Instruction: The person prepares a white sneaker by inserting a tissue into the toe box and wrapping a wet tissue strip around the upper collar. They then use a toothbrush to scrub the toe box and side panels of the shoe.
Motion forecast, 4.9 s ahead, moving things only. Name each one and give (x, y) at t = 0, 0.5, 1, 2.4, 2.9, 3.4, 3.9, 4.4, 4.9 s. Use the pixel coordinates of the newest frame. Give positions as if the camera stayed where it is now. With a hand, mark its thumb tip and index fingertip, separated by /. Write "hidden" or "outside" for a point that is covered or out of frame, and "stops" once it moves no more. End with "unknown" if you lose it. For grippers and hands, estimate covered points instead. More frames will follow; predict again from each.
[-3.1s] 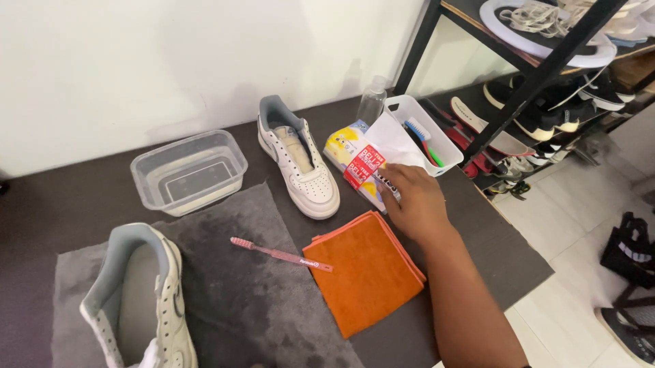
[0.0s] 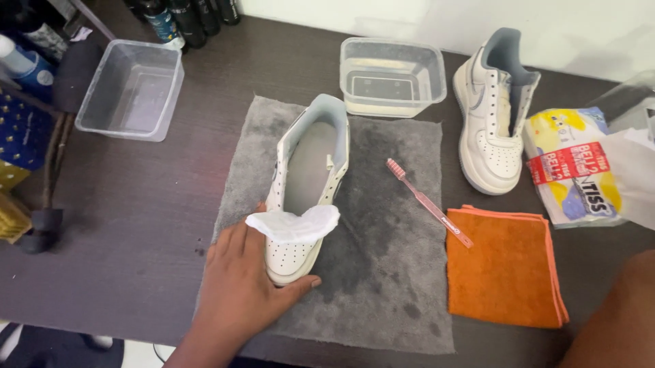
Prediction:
white sneaker with tissue-covered tongue: (305, 189) (306, 188) (302, 192) (302, 192) (298, 187) (284, 173) (288, 181) (298, 181) (297, 183)
white tissue sheet: hidden hidden hidden (393, 349) (392, 341) (396, 338) (394, 340) (402, 335) (402, 333)
left hand: (316, 284)/(264, 209) (311, 287)/(270, 246) (255, 352)/(264, 309) (292, 145)/(259, 117) (264, 137)/(273, 147) (253, 136)/(257, 139) (270, 132)/(290, 136) (296, 135)/(324, 133) (288, 113)/(290, 94)

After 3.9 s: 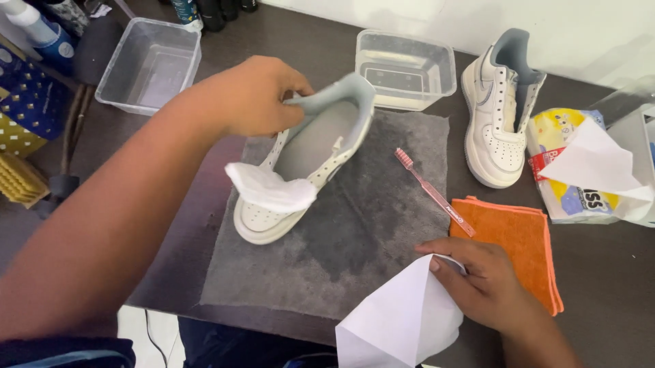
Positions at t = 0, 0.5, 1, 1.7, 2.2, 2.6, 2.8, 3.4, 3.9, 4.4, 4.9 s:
white tissue sheet: (399, 317) (407, 313) (407, 310) (414, 291) (419, 285) (408, 278) (410, 259) (380, 254) (385, 250) (413, 299) (404, 286)
left hand: (290, 110)/(307, 117) (315, 114)/(340, 117) (311, 91)/(311, 75) (385, 337)/(402, 246) (377, 303)/(406, 245) (370, 251)/(378, 263) (362, 237)/(360, 266) (361, 234)/(374, 249) (363, 244)/(363, 206) (402, 304)/(404, 258) (371, 278)/(361, 259)
right hand: (433, 261)/(421, 250) (435, 261)/(424, 248) (440, 258)/(429, 247) (450, 251)/(438, 247) (451, 241)/(438, 238) (449, 242)/(446, 226) (454, 245)/(462, 208) (390, 281)/(404, 251) (419, 265)/(420, 257) (421, 294)/(417, 280) (424, 292)/(426, 278)

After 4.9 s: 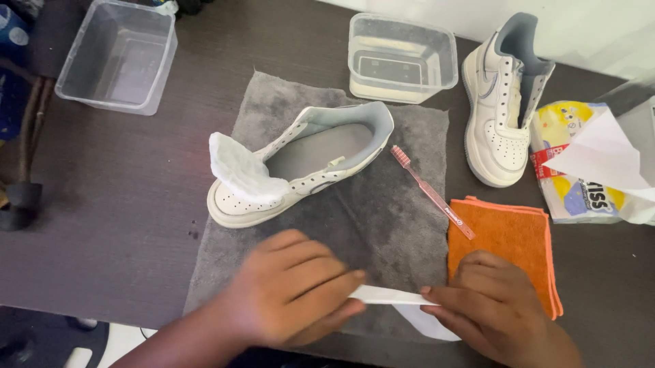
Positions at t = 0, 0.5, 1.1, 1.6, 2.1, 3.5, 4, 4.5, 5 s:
white tissue sheet: (401, 305) (389, 310) (388, 309) (382, 306) (384, 277) (344, 287) (333, 280) (326, 244) (329, 237)
left hand: (366, 303)/(356, 280) (278, 197)/(268, 181) (282, 235)/(279, 204) (280, 228)/(273, 200) (278, 228)/(276, 204) (271, 229)/(273, 203) (268, 223)/(265, 196) stops
right hand: (422, 306)/(424, 292) (423, 303)/(424, 292) (424, 305)/(426, 292) (413, 298)/(411, 282) (441, 289)/(432, 275) (351, 274)/(333, 232) (337, 264)/(315, 220) (334, 220)/(328, 165) (341, 216)/(330, 182)

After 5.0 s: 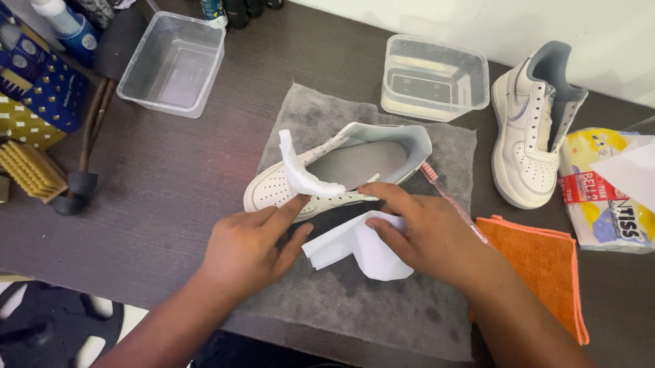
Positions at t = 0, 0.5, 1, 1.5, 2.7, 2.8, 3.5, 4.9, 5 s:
white tissue sheet: (360, 243) (360, 242) (360, 239) (384, 249) (417, 302) (412, 294) (378, 230) (417, 252) (408, 255)
left hand: (306, 227)/(304, 197) (300, 233)/(300, 208) (304, 234)/(305, 202) (343, 280)/(326, 225) (376, 299)/(375, 304) (369, 285)/(366, 298) (321, 245)/(325, 238) (367, 300)/(360, 235) (372, 299)/(370, 246)
right hand: (373, 224)/(365, 190) (372, 224)/(364, 188) (372, 224)/(364, 187) (396, 240)/(389, 220) (462, 304)/(456, 299) (464, 300)/(460, 293) (446, 216)/(432, 207) (492, 268)/(454, 251) (473, 269)/(445, 255)

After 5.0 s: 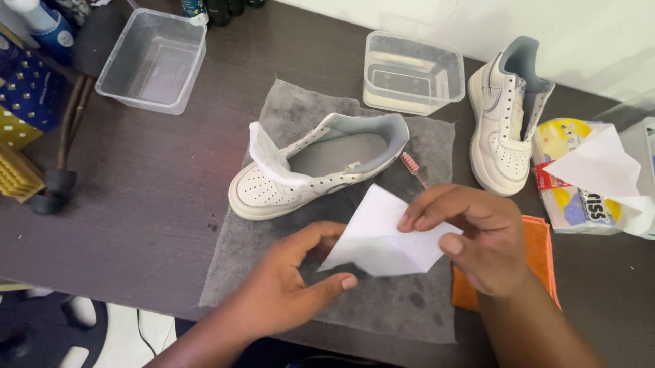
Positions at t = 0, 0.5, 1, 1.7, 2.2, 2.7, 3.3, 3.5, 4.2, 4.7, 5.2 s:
white tissue sheet: (387, 235) (378, 272) (306, 273) (346, 282) (355, 236) (351, 207) (352, 197) (350, 195) (342, 192) (345, 189) (388, 204)
left hand: (354, 280)/(352, 230) (369, 282)/(355, 280) (289, 297)/(280, 291) (307, 297)/(308, 250) (310, 239)/(314, 245) (287, 210)/(296, 216) (282, 198)/(296, 206) (282, 201)/(292, 206) (282, 206)/(285, 203) (287, 213)/(289, 210) (312, 248)/(324, 235)
right hand: (445, 241)/(421, 232) (393, 293)/(384, 240) (357, 290)/(343, 253) (378, 254)/(376, 250) (392, 210)/(391, 206) (393, 176)/(388, 170) (390, 160)/(387, 162) (389, 159)/(385, 159) (390, 164)/(384, 160) (398, 168)/(393, 165) (461, 188)/(444, 179)

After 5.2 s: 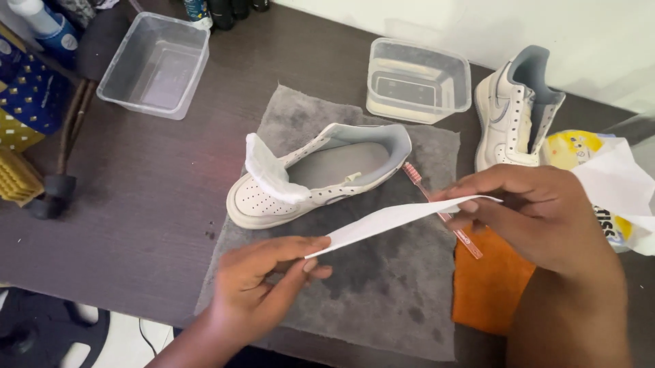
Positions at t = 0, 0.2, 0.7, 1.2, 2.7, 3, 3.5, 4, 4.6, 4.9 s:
white tissue sheet: (389, 220) (405, 233) (420, 220) (415, 233) (451, 136) (453, 128) (475, 80) (428, 75) (420, 75) (419, 74)
left hand: (310, 263)/(323, 250) (310, 279)/(319, 269) (302, 257)/(308, 239) (315, 239)/(318, 235) (377, 105)/(379, 80) (375, 89)/(350, 106) (413, 35)/(391, 54) (382, 49)/(379, 54) stops
right hand: (466, 205)/(448, 195) (492, 214)/(477, 206) (502, 208)/(496, 194) (505, 194)/(511, 180) (542, 130)/(539, 139) (547, 127)/(548, 127) (568, 69)/(554, 81) (495, 51)/(494, 55) (477, 49)/(481, 51) (474, 48)/(479, 50)

